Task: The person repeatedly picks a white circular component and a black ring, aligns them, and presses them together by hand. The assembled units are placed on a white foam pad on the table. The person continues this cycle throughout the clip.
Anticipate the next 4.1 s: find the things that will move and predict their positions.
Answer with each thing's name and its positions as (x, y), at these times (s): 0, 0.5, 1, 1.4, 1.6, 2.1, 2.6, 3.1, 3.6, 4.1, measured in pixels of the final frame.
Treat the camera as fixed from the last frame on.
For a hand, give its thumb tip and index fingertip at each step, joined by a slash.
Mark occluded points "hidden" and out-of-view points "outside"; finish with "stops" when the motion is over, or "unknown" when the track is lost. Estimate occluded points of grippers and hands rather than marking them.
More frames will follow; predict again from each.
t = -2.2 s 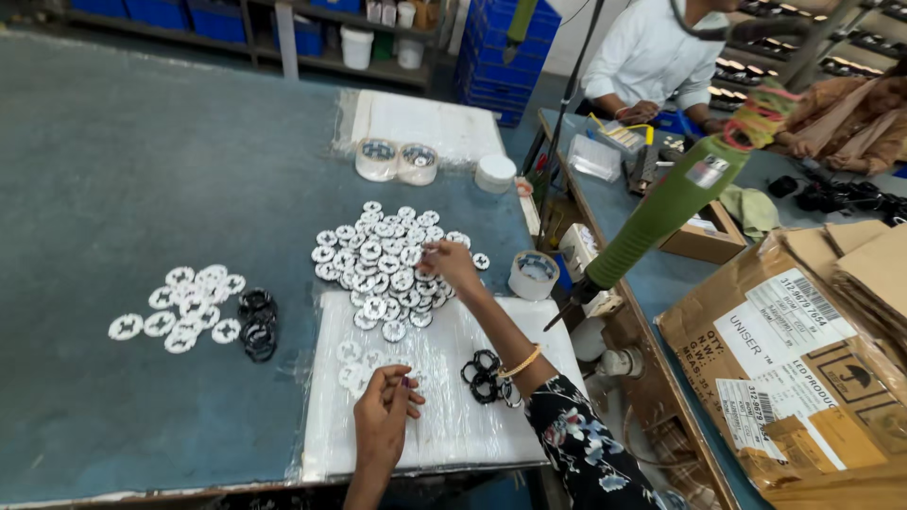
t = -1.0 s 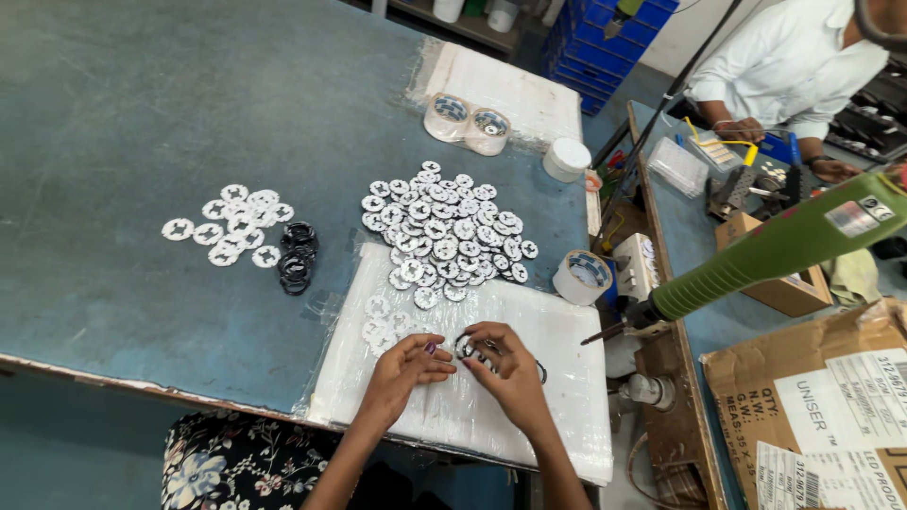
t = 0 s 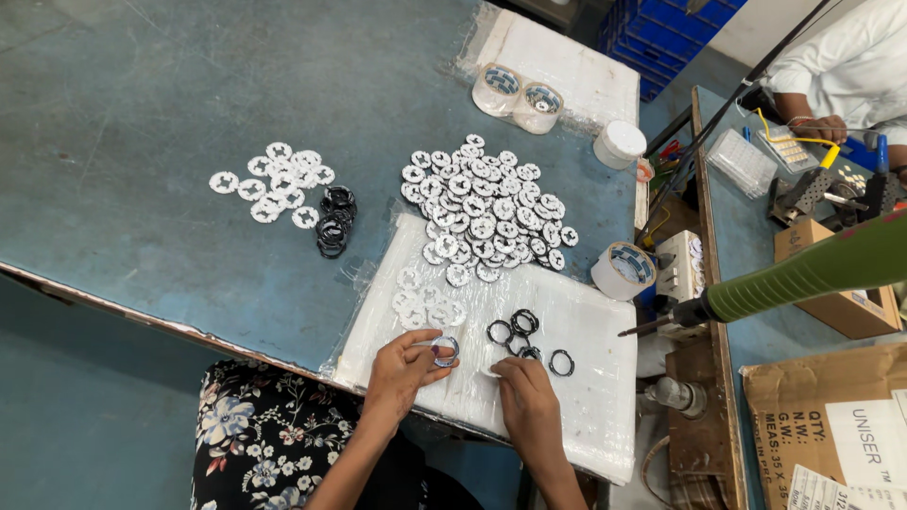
black plastic ring: (444, 351) (463, 362) (477, 366) (482, 368) (485, 367) (485, 371) (485, 374) (494, 385) (494, 369) (499, 264)
white slotted disc: (492, 373) (503, 384) (512, 376) (493, 367) (488, 367) (486, 372) (485, 377) (494, 386) (493, 372) (499, 264)
left hand: (434, 351)/(440, 335) (456, 360)/(459, 347) (468, 362)/(472, 352) (471, 367)/(479, 357) (469, 371)/(481, 356) (471, 374)/(481, 358) (469, 376)/(482, 370) (484, 383)/(487, 375) (483, 370)/(485, 365) (453, 348)/(449, 329)
right hand: (501, 380)/(496, 365) (502, 403)/(517, 369) (506, 390)/(520, 362) (484, 381)/(503, 360) (481, 381)/(501, 360) (479, 387)/(497, 365) (494, 379)/(493, 370) (503, 385)/(502, 379) (500, 374)/(504, 372) (505, 256)/(499, 255)

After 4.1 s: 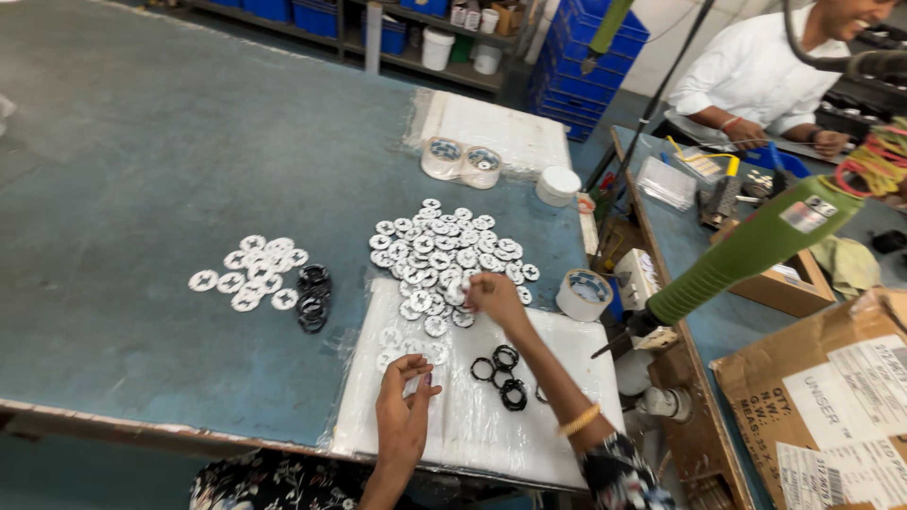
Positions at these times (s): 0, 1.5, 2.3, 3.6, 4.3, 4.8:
black plastic ring: (483, 368) (500, 373) (478, 403) (483, 403) (479, 417) (481, 420)
white slotted disc: (435, 353) (543, 412) (520, 423) (485, 415) (498, 408) (494, 410)
left hand: (425, 377)/(420, 360) (510, 384)/(504, 361) (478, 398)/(483, 397) (476, 407)/(482, 388) (473, 413)/(482, 404) (473, 410)/(482, 401)
right hand: (461, 282)/(456, 283) (545, 429)/(544, 398) (521, 441)/(521, 407) (490, 429)/(488, 401) (502, 428)/(496, 395) (498, 427)/(493, 395)

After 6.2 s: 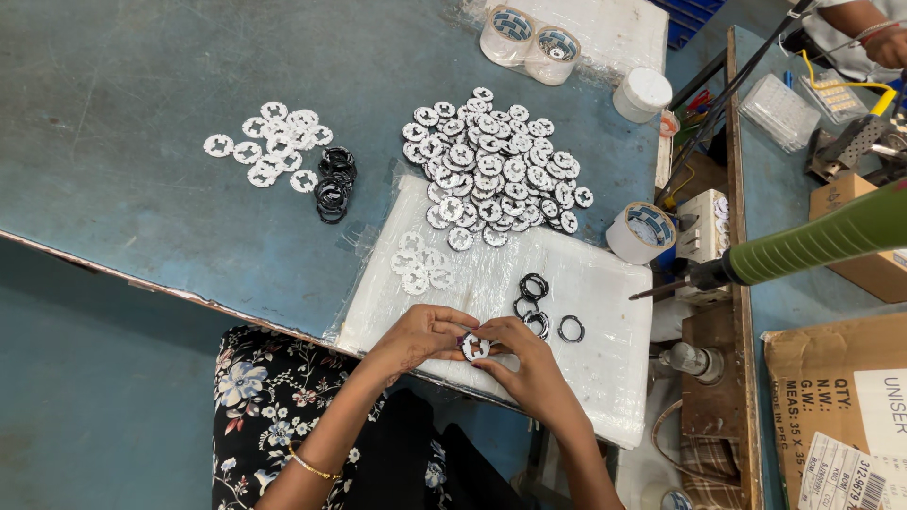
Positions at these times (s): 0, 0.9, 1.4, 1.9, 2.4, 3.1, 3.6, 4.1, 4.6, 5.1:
black plastic ring: (472, 346) (478, 319) (472, 313) (462, 321) (444, 303) hidden hidden hidden hidden hidden
white slotted disc: (476, 347) (477, 321) (472, 316) (462, 322) (443, 304) hidden hidden hidden hidden hidden
black plastic ring: (533, 286) (533, 286) (533, 286) (533, 286) (533, 286) (533, 286) (520, 293) (399, 314) (406, 298) (405, 327)
white slotted disc: (441, 278) (441, 278) (441, 278) hidden hidden hidden hidden hidden (432, 278) (470, 326)
left hand: (463, 340)/(476, 327) (468, 326)/(475, 309) (462, 310)/(472, 307) (450, 320)/(458, 316) (429, 306)/(432, 288) (431, 320)/(443, 313) (439, 318)/(451, 317) (383, 312)/(400, 299) (395, 308)/(388, 296) (388, 327)/(406, 311)
right hand: (474, 363)/(474, 332) (489, 326)/(489, 316) (480, 321)/(482, 311) (476, 324)/(477, 316) (458, 304)/(459, 294) (508, 294)/(504, 266) (521, 304)/(518, 281) (419, 333)/(408, 315) (428, 299)/(435, 267) (470, 349)/(467, 298)

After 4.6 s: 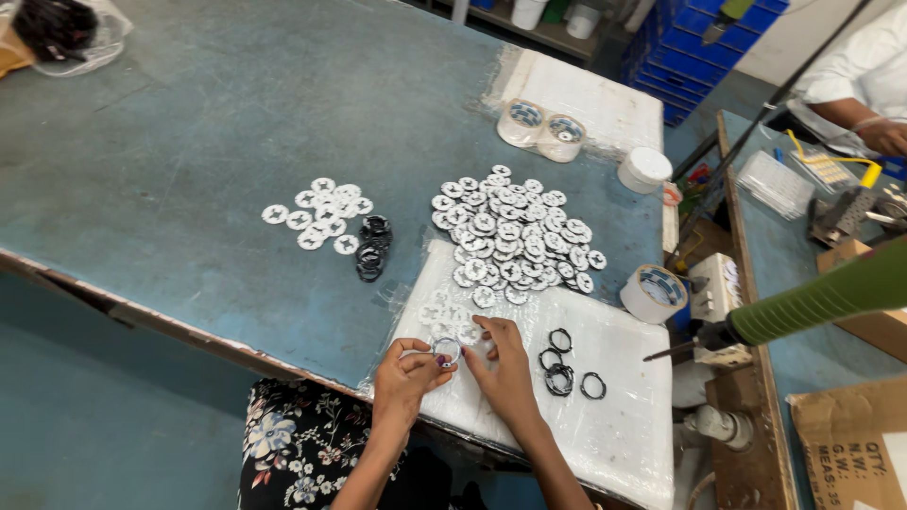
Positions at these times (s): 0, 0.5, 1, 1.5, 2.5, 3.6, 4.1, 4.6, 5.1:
black plastic ring: (446, 351) (447, 376) (474, 377) (476, 380) (472, 369) (475, 374) (476, 374) (486, 379) (495, 374)
white slotted disc: (469, 333) (503, 378) (511, 383) (512, 382) (481, 370) (477, 375) (478, 375) (487, 380) (496, 376)
left hand: (437, 360)/(429, 349) (433, 376)/(447, 362) (458, 359)/(475, 363) (479, 368)/(479, 370) (449, 345)/(480, 350) (456, 350)/(477, 353) (473, 365)/(479, 354) (488, 377)/(485, 359) (494, 372)/(492, 365)
right hand: (468, 351)/(474, 323) (506, 398)/(503, 351) (505, 396)/(518, 366) (505, 394)/(519, 366) (475, 380)/(497, 361) (471, 388)/(485, 362) (477, 389)/(484, 363) (493, 381)/(487, 377) (509, 383)/(504, 373)

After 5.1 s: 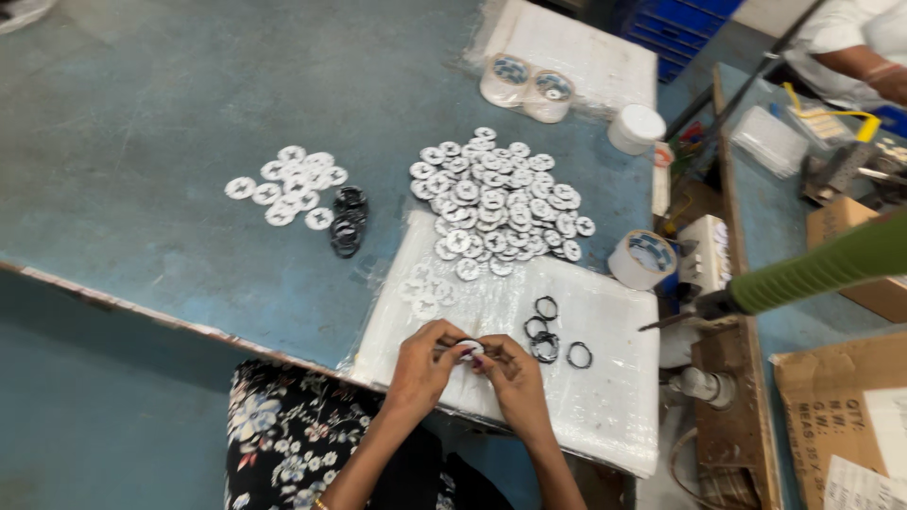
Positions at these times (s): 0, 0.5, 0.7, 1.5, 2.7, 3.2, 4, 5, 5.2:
black plastic ring: (469, 347) (484, 335) (473, 334) hidden hidden hidden hidden hidden hidden
white slotted disc: (469, 350) (484, 338) (473, 337) hidden hidden hidden hidden hidden hidden
black plastic ring: (546, 307) (546, 307) (546, 307) (530, 312) (501, 295) (438, 347) (433, 337) stops
white slotted disc: hidden hidden hidden hidden hidden (408, 303) (485, 342) (438, 340) (436, 340)
left hand: (463, 347)/(462, 340) (475, 339)/(474, 334) (464, 341)/(460, 339) (447, 331)/(457, 327) (447, 322)/(464, 317) (445, 337)/(458, 331) (422, 328)/(446, 316) (425, 351)/(447, 316) (425, 350)/(446, 315)
right hand: (480, 359)/(475, 348) (494, 344)/(495, 337) (481, 344)/(483, 335) (521, 302)/(545, 301) (502, 313)/(505, 304) (402, 319)/(398, 283) (475, 353)/(492, 329) (429, 356)/(449, 331) (431, 358)/(442, 328)

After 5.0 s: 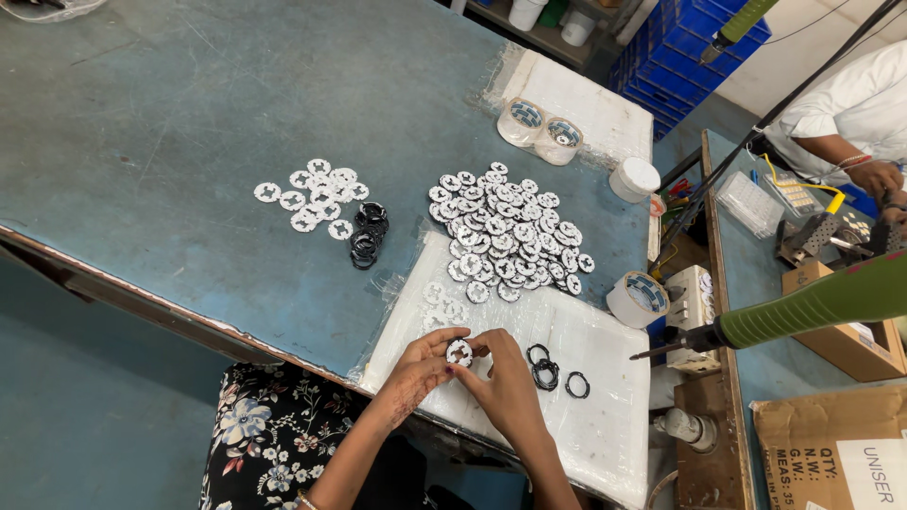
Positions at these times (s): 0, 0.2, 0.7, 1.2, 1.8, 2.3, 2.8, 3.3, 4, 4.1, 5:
black plastic ring: (458, 351) (456, 353) (456, 354) (454, 354) (456, 355) (466, 361) (477, 359) (474, 367) hidden hidden hidden
white slotted disc: (459, 354) (457, 354) (457, 355) (456, 355) (457, 357) (466, 364) (477, 362) (474, 370) hidden hidden hidden
black plastic ring: (539, 354) (539, 354) (539, 354) (539, 354) (539, 354) (539, 354) (539, 354) (539, 354) (539, 354) (540, 360) (444, 344)
left hand: (445, 364)/(467, 332) (445, 362)/(466, 332) (444, 364)/(467, 334) (447, 364)/(472, 333) (456, 357)/(469, 336) (458, 360)/(458, 351) (470, 360)/(470, 352) (468, 365)/(470, 360) (463, 357)/(468, 337) (463, 357)/(470, 340) (441, 338)/(449, 323)
right hand: (452, 368)/(472, 346) (454, 370)/(465, 343) (456, 374)/(464, 342) (455, 374)/(460, 341) (457, 373)/(462, 347) (475, 366)/(474, 356) (486, 368)/(488, 360) (481, 374)/(486, 370) (532, 299)/(547, 281) (532, 351)/(549, 323) (461, 327)/(452, 302)

